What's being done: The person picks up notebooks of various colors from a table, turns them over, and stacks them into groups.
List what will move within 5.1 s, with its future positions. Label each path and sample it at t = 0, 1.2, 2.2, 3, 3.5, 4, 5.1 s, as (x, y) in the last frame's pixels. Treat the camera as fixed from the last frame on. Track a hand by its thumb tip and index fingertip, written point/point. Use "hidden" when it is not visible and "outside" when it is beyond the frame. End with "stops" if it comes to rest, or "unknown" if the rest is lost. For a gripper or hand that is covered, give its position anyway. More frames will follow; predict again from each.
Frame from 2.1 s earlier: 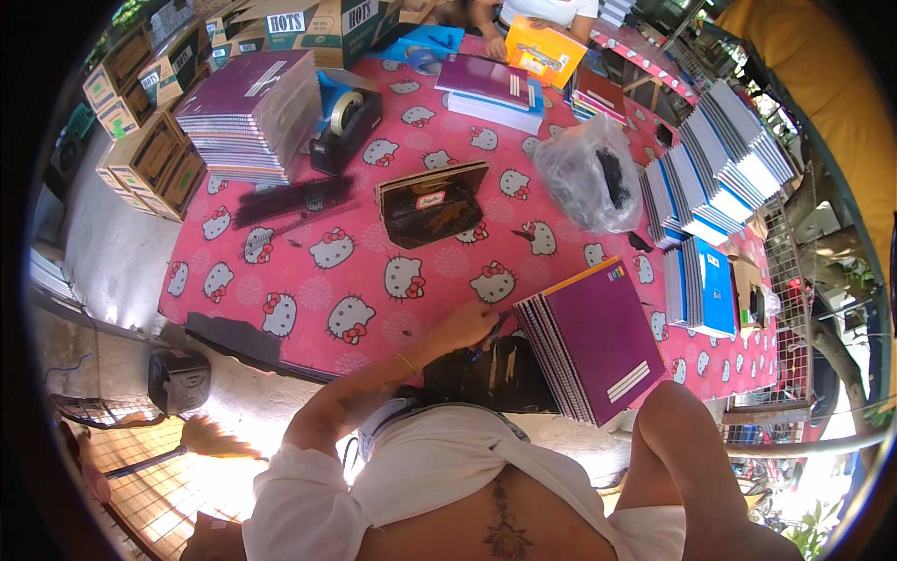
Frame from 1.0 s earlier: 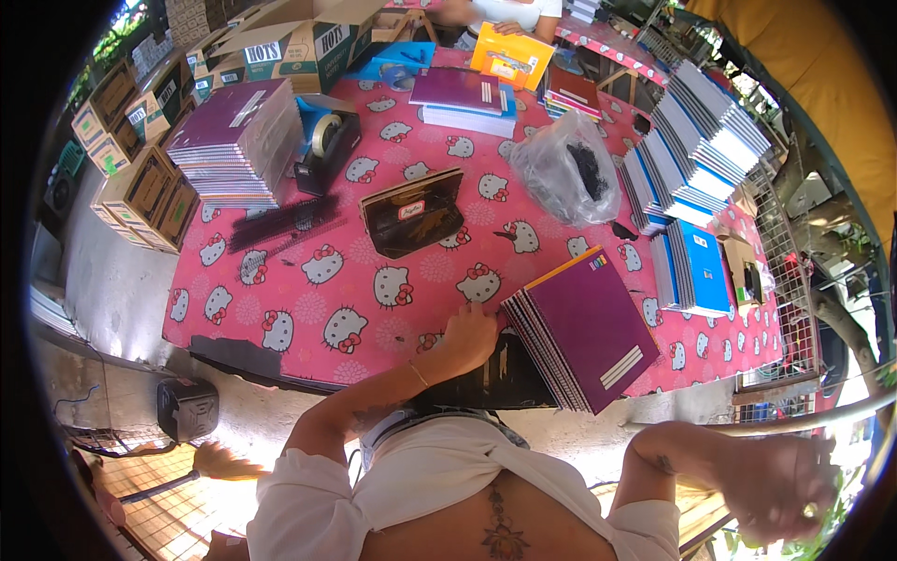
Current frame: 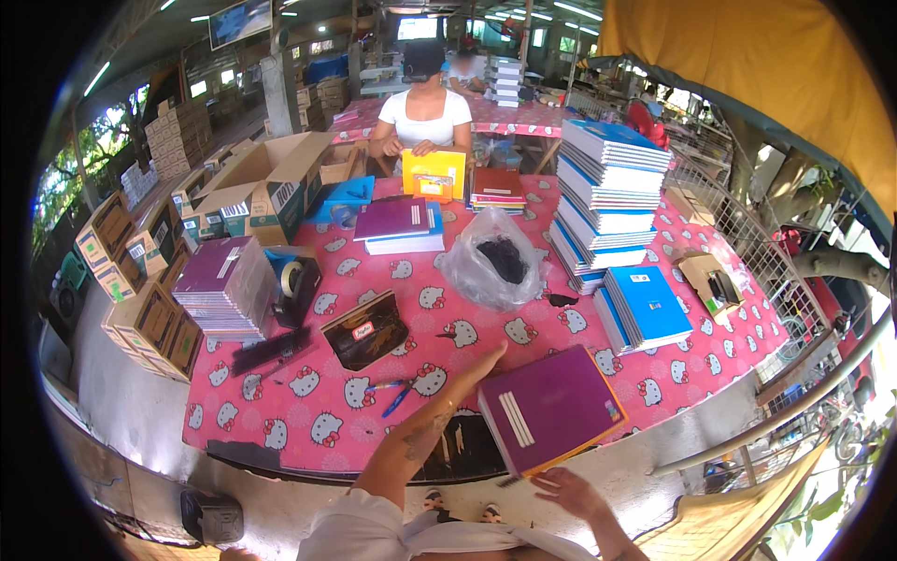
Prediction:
stack of purple spiral notebooks: (551, 408) (521, 377) (525, 384) stops
blue-handled cutting pliers: (397, 391) (447, 406) (469, 401) (471, 404) (471, 400) (472, 403) (476, 408)
left hand: (484, 340)/(491, 353) (441, 385)/(447, 391) (458, 380)/(462, 394) (454, 379)/(461, 393) (457, 378)/(461, 397) (456, 380)/(462, 398) (458, 389)/(462, 410)
right hand: (562, 468)/(543, 466) (462, 374)/(457, 343) (450, 351)/(451, 348) (448, 356)/(449, 351) (448, 353)/(449, 350) (448, 357)/(458, 352) (447, 361)/(459, 350)

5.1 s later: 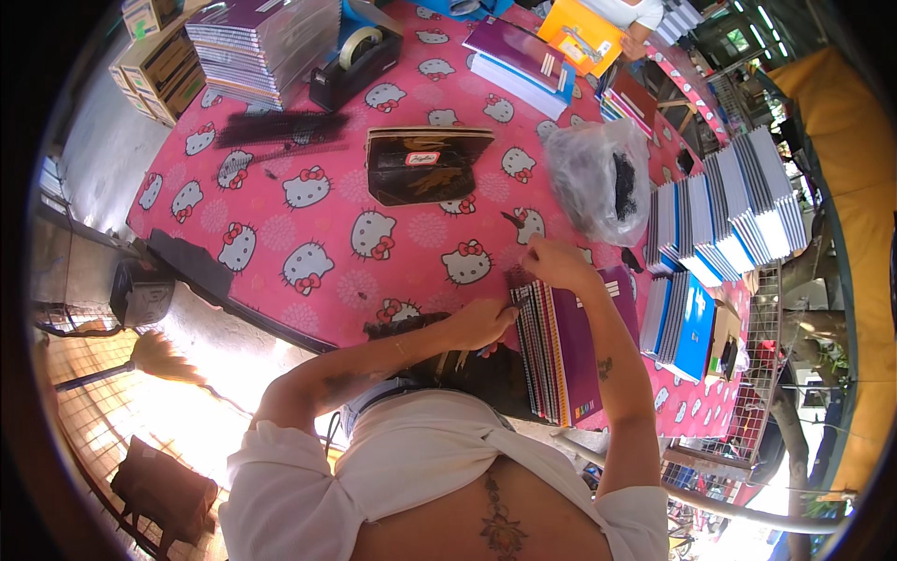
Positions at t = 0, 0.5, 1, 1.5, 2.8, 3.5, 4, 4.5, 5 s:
blue-handled cutting pliers: (500, 321) (498, 318) (490, 328) (495, 320) (490, 326) (487, 320) (455, 295) (496, 326) (507, 324)
left hand: (514, 308)/(502, 330) (516, 303)/(508, 320) (509, 309)/(500, 326) (512, 305)/(503, 321) (504, 306)/(496, 325) (502, 304)/(491, 325) (463, 285)/(456, 299) (501, 325)/(507, 322) (512, 324)/(520, 316)
right hand: (517, 264)/(533, 258) (516, 274)/(532, 265) (517, 259)/(528, 256) (514, 270)/(529, 261) (505, 272)/(514, 265) (509, 281)/(514, 271) (628, 172)/(629, 168) (525, 273)/(526, 275) (530, 285)/(527, 287)

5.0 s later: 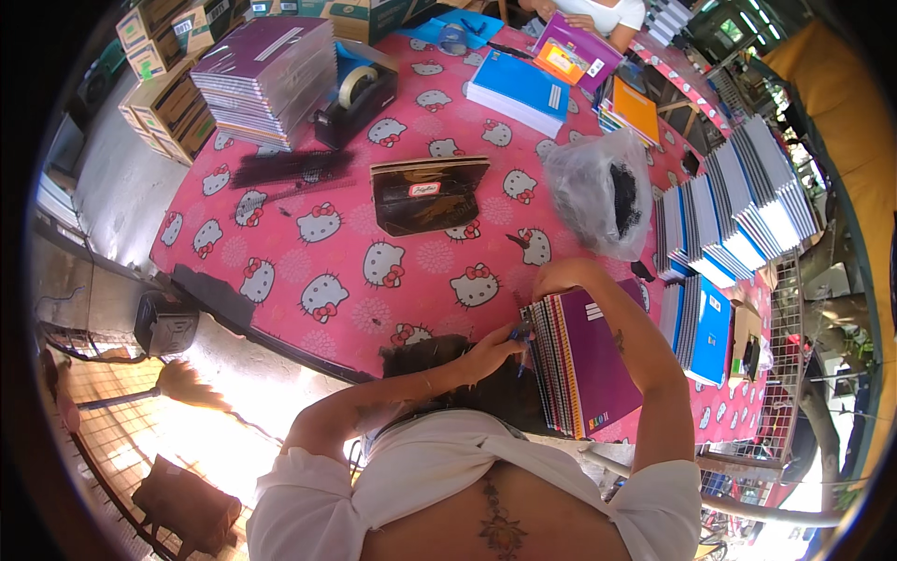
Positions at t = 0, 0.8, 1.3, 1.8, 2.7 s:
blue-handled cutting pliers: (520, 342) (505, 336) (508, 330) (523, 329) (514, 323)
left hand: (525, 342)/(532, 334) (514, 322)/(512, 335) (516, 322)/(514, 332) (527, 308)/(527, 324) (524, 309)/(522, 316)
right hand: (541, 303)/(540, 306) (514, 298)/(519, 293) (522, 274)/(523, 269) (556, 311)/(561, 280) (554, 311)/(557, 295)

